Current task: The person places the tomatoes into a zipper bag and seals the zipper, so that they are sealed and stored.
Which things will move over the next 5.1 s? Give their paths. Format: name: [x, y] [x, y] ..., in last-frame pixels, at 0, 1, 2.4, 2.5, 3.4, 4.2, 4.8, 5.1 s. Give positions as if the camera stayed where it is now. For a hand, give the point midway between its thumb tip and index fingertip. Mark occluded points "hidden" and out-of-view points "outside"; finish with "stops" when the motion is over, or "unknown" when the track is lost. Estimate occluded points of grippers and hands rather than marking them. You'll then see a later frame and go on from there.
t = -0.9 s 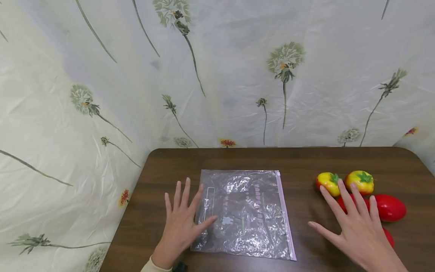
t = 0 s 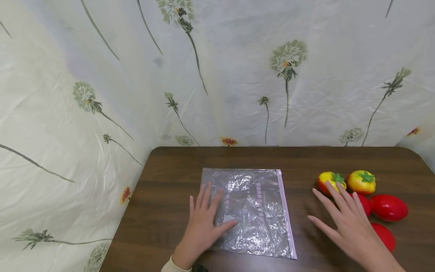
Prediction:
left hand: [238, 202] [260, 213] stops
right hand: [317, 202] [309, 202] [304, 199] [304, 199] [296, 193] [290, 189] stops

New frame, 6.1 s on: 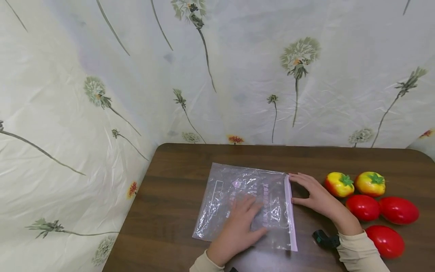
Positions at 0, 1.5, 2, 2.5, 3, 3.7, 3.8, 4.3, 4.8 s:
clear zipper bag: [247, 206] [244, 204] [244, 205] [244, 204] [241, 202] [240, 201] [240, 200] [233, 198] [232, 197]
left hand: [274, 212] [288, 217] [287, 216] [285, 213] [282, 209] [280, 206] [280, 206] [273, 200] [272, 199]
right hand: [295, 188] [294, 189] [293, 189] [293, 189] [290, 189] [290, 188] [289, 188] [300, 181] [331, 175]

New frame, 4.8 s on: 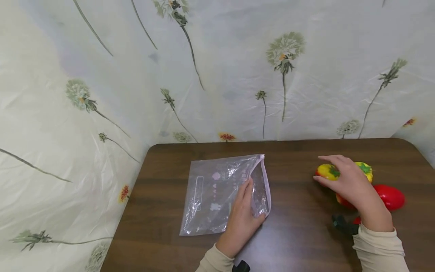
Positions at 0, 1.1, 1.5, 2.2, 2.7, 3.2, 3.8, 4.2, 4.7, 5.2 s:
yellow tomato with green top: [328, 175] [324, 176] [318, 177] [310, 175] [292, 177] [272, 180] [263, 179] [258, 182] [257, 185] [255, 185]
right hand: [321, 167] [326, 175] [322, 175] [315, 174] [297, 177] [278, 180] [270, 180] [265, 180] stops

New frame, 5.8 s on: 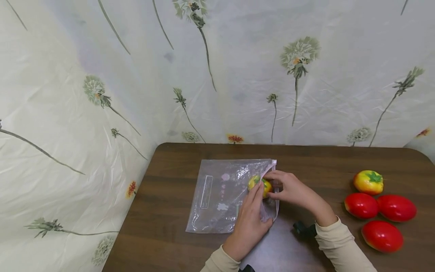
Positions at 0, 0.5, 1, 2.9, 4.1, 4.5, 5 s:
yellow tomato with green top: [260, 187] [254, 184] [248, 183] hidden [229, 183] stops
right hand: [271, 185] [266, 184] [263, 181] unknown

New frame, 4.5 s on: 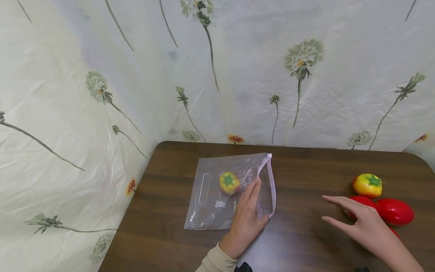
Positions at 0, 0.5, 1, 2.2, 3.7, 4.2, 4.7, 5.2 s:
red oval tomato: [381, 239] [381, 239] [381, 239] hidden [360, 225] [342, 217] [325, 207] [311, 200]
right hand: [328, 206] [362, 219] [379, 225] unknown

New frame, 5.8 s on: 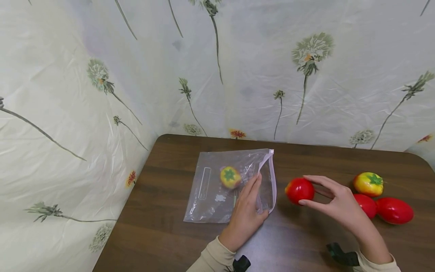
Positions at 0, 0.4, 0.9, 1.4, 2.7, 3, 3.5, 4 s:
red oval tomato: [300, 191] [290, 186] [281, 183] [271, 179] [256, 178] [256, 179] [253, 178] [249, 178]
right hand: [307, 187] [298, 183] [288, 179] [277, 176] [263, 176] [265, 178] [264, 177] [263, 175]

